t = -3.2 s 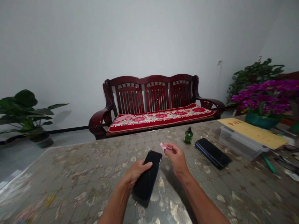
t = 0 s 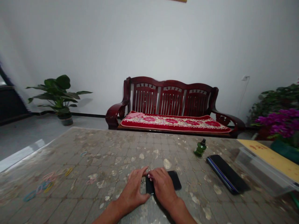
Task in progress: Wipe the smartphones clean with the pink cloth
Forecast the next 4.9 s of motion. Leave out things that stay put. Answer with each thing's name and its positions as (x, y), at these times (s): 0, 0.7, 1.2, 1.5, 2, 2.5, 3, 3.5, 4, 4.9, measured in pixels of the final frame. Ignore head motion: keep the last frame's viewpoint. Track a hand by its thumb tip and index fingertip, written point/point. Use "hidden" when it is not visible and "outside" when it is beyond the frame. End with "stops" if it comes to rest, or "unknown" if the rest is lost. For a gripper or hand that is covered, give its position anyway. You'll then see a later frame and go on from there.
small pink cloth: (149, 176) (154, 175) (159, 176) (160, 176) (161, 176) (160, 176) (158, 173) (172, 171) (178, 184) (165, 187)
right hand: (154, 176)/(148, 177) (156, 176)/(152, 178) (161, 176)/(159, 179) (161, 178)/(157, 171) (163, 178)/(157, 173) (164, 176)/(160, 178) (160, 172)/(157, 175) (174, 170)/(170, 173) (184, 184)/(176, 184) (169, 188)/(164, 189)

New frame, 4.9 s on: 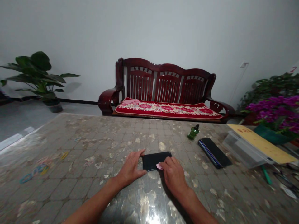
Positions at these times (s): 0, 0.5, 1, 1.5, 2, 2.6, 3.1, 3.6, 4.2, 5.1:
small pink cloth: (160, 166) (158, 167) (145, 159) (155, 159) (160, 159) (162, 158) (159, 158) (155, 156) (154, 155) (150, 160)
right hand: (164, 166)/(159, 167) (161, 166)/(156, 168) (147, 158)/(146, 160) (158, 158)/(155, 161) (163, 159)/(159, 161) (165, 160)/(161, 160) (162, 159)/(159, 160) (160, 156)/(156, 157) (158, 154)/(155, 156) (155, 159)/(150, 161)

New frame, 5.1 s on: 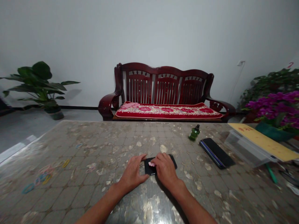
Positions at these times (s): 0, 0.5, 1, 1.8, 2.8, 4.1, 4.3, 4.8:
small pink cloth: (152, 164) (169, 160) (170, 162) (170, 165) (165, 166) (160, 162) (162, 153) (162, 154)
left hand: (144, 175)/(147, 157) (144, 174)/(146, 156) (144, 174)/(147, 157) (144, 174)/(146, 157) (145, 175)/(147, 159) (156, 180)/(157, 178) (157, 181)/(159, 179) (160, 186)/(161, 182)
right hand: (157, 162)/(152, 165) (173, 160)/(168, 162) (174, 161)/(169, 163) (175, 165)/(170, 166) (168, 166)/(164, 168) (164, 161)/(161, 163) (166, 153)/(163, 155) (166, 155)/(163, 157)

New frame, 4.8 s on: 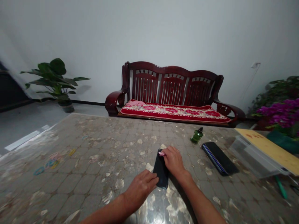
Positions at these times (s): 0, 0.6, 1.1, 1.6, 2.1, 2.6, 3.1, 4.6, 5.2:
left hand: (157, 184)/(159, 181) (160, 180)/(159, 179) (160, 179)/(160, 179) (160, 179)/(159, 179) (160, 178)/(160, 178) (151, 179)/(161, 178) (150, 182)/(162, 176) (160, 178)/(159, 179) (161, 178)/(159, 179)

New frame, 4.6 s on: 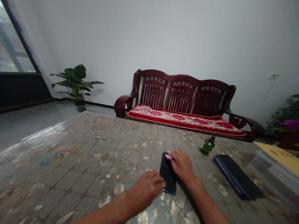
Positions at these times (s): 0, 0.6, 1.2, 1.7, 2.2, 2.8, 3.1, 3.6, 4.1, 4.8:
black smartphone: (168, 173) (168, 172) (168, 173) (167, 173) (167, 173) (168, 171) (168, 172) (168, 172) (168, 173) (164, 168)
small pink cloth: (169, 156) (166, 163) (167, 162) (168, 159) (164, 157) (169, 154) (171, 165) (170, 175) (185, 161) (181, 164)
left hand: (164, 189)/(163, 190) (165, 189)/(163, 190) (164, 189)/(163, 190) (163, 189)/(162, 191) (163, 189)/(161, 191) (163, 189)/(162, 190) (163, 189)/(162, 190) (161, 190)/(164, 190) (155, 158)/(169, 157) (150, 170)/(155, 160)
right hand: (173, 158)/(169, 159) (171, 163)/(166, 164) (171, 162)/(167, 163) (171, 160)/(167, 162) (167, 156)/(164, 158) (173, 156)/(169, 157) (175, 164)/(170, 165) (175, 176)/(169, 177) (182, 160)/(181, 161) (180, 162)/(177, 164)

